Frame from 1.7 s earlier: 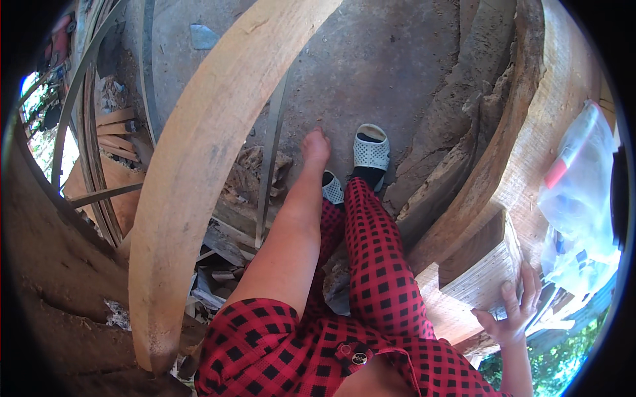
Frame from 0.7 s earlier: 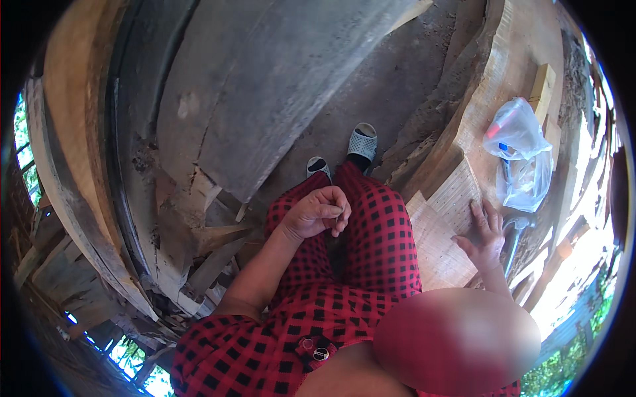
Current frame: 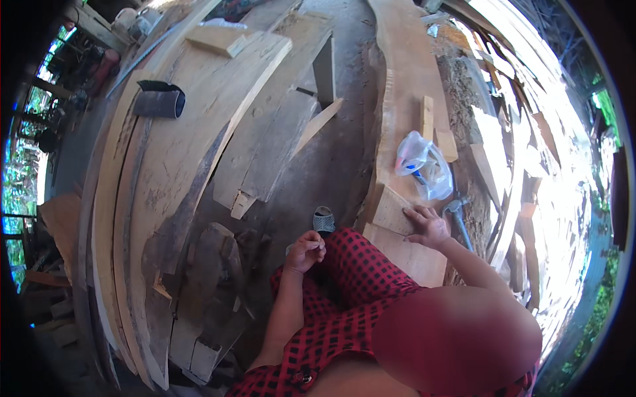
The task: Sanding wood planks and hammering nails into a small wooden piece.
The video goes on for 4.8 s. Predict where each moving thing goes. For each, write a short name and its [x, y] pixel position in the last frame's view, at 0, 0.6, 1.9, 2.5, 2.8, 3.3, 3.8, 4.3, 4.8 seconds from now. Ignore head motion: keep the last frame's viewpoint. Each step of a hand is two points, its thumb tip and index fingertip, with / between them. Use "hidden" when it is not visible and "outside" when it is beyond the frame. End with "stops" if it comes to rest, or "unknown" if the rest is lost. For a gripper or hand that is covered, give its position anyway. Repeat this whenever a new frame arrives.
small wedge-shaped wooden piece: [393, 212] [393, 212] [393, 212] [400, 226] [401, 227] [403, 228] [403, 226] [400, 223] [398, 221]
small metal nails: [318, 245] hidden [407, 261] [408, 256] [415, 258] [427, 260] [423, 258] [413, 249] [415, 251]
left hand: [316, 244]/[317, 240] [342, 274]/[347, 269] [406, 253]/[402, 259] [407, 256]/[400, 256] [411, 263]/[411, 256] [424, 265]/[424, 261] [426, 264]/[422, 265] [410, 247]/[414, 247] [413, 250]/[414, 250]
right hand: [411, 241]/[408, 210] [402, 238]/[401, 207] [411, 269]/[410, 264] [437, 256]/[436, 258] [442, 256]/[441, 258] [434, 260]/[435, 258] [427, 261]/[430, 259] [424, 265]/[435, 244] [418, 260]/[426, 245]

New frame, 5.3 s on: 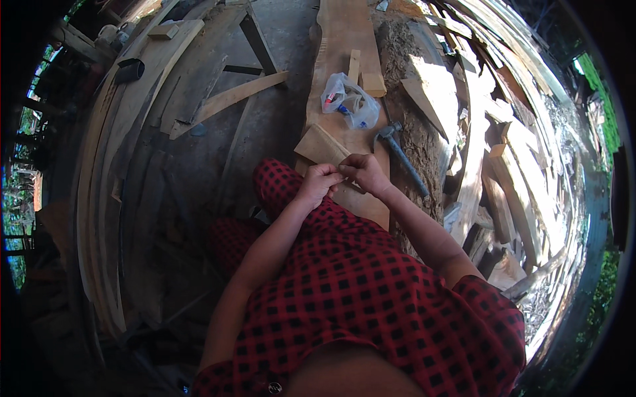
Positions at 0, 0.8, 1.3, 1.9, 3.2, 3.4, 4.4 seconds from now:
claw hammer: [401, 157] [401, 157] [401, 157] [401, 157] [396, 149] [397, 149] [382, 146]
small wedge-shaped wooden piece: [325, 150] [325, 150] [325, 150] [325, 150] [336, 157] stops
small metal nails: [341, 172] [343, 163] [344, 158] [341, 164] [334, 154] [334, 154] [341, 159]
left hand: [342, 174]/[340, 175] [336, 166]/[340, 160] [330, 159]/[336, 153] [333, 165]/[339, 161] [337, 154]/[333, 156] [338, 154]/[334, 156] [342, 161]/[339, 159]
right hand: [343, 168]/[342, 167] [361, 91]/[361, 86] [350, 160]/[351, 159] [360, 156]/[358, 159] [398, 157]/[402, 149] [397, 158]/[402, 149] [385, 150]/[381, 151]

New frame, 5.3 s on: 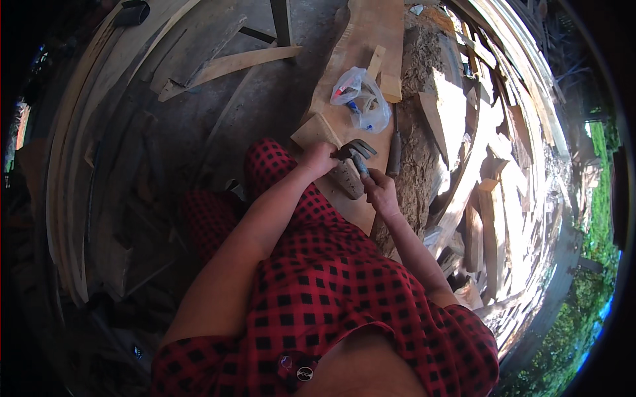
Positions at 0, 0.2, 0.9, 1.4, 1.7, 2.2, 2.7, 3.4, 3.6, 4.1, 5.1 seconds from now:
claw hammer: [362, 167] [370, 162] [371, 158] [380, 171] [377, 179] [373, 160] [355, 141] [351, 143] [368, 147] [384, 167] [357, 165]
left hand: [338, 160]/[335, 155] [338, 160]/[335, 156] [334, 161]/[333, 157] [338, 162]/[338, 158] [337, 162]/[336, 160] [331, 150]/[329, 150] [338, 159]/[337, 156] [332, 156]/[332, 152] [332, 155]/[331, 152] [333, 153]/[330, 151] [333, 159]/[332, 153]
right hand: [363, 174]/[361, 172] [369, 171]/[365, 169] [370, 168]/[368, 165] [381, 179]/[377, 180] [377, 182]/[372, 187] [363, 167]/[367, 168] [342, 152]/[350, 146] [345, 149]/[348, 148] [364, 152]/[365, 157] [380, 173]/[380, 177] [359, 169]/[358, 178]

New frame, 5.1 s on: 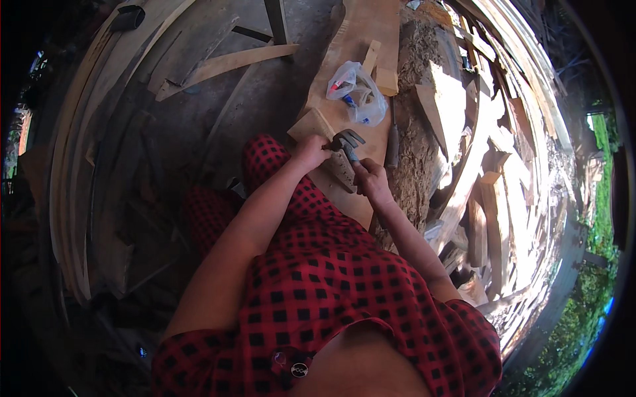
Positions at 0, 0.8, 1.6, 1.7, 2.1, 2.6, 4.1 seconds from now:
claw hammer: [353, 159] [358, 153] [359, 148] [353, 153] [346, 157] [349, 146] [359, 161]
left hand: [330, 154]/[329, 148] [330, 155]/[327, 151] [316, 140]/[317, 136] [312, 136]/[316, 134] [318, 140]/[320, 135] [314, 136]/[313, 131] [322, 153]/[321, 149]
right hand: [355, 162]/[354, 172] [360, 160]/[356, 167] [360, 155]/[358, 162] [355, 158]/[353, 165] [349, 161]/[351, 168] [354, 148]/[354, 161] [361, 168]/[359, 177]

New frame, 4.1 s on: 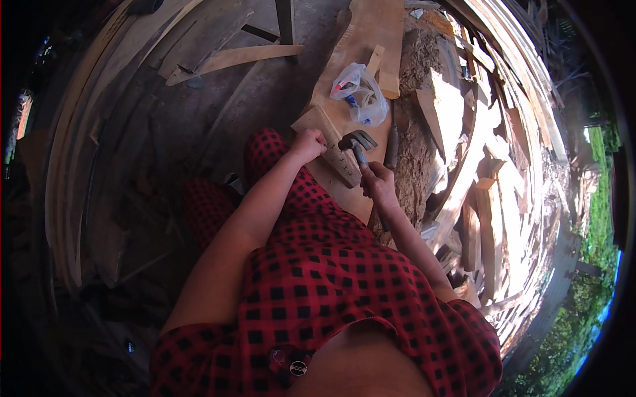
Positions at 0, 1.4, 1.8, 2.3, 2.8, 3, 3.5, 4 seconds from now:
claw hammer: [361, 158] [351, 152] [349, 152] [355, 153] [353, 151] [347, 151] [359, 133] [355, 136]
left hand: [324, 150]/[322, 146] [327, 155]/[326, 149] [325, 155]/[324, 148] [325, 153]/[326, 148] [317, 141]/[316, 135] stops
right hand: [362, 165]/[360, 174] [354, 158]/[352, 168] [352, 160]/[351, 170] [358, 160]/[354, 169] [357, 158]/[353, 167] [352, 157]/[349, 167] [363, 138]/[356, 149] [358, 141]/[354, 149]

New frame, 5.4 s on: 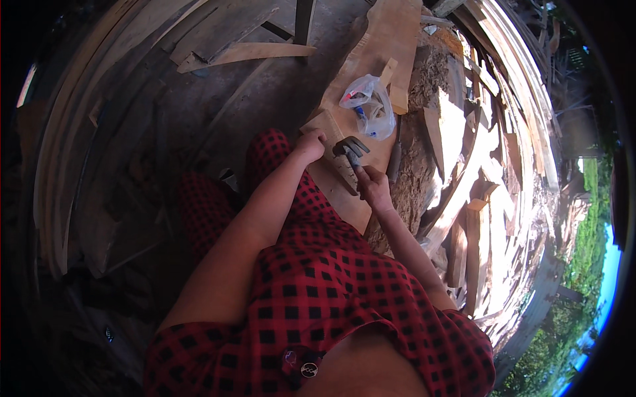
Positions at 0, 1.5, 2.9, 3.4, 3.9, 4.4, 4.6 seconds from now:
claw hammer: [354, 162] [372, 187] [394, 189] [379, 181] stops
small wedge-shaped wooden piece: [330, 149] [335, 147] [342, 152] stops
left hand: [316, 148]/[324, 139] [315, 139]/[303, 121] [330, 165]/[339, 155] [331, 152]/[337, 144] [332, 145]/[335, 145] stops
right hand: [359, 166]/[356, 173] [365, 194]/[368, 194] [394, 198]/[400, 190] [368, 116]/[368, 114] [360, 98]/[362, 94] [352, 95]/[354, 93] [352, 98]/[353, 98]

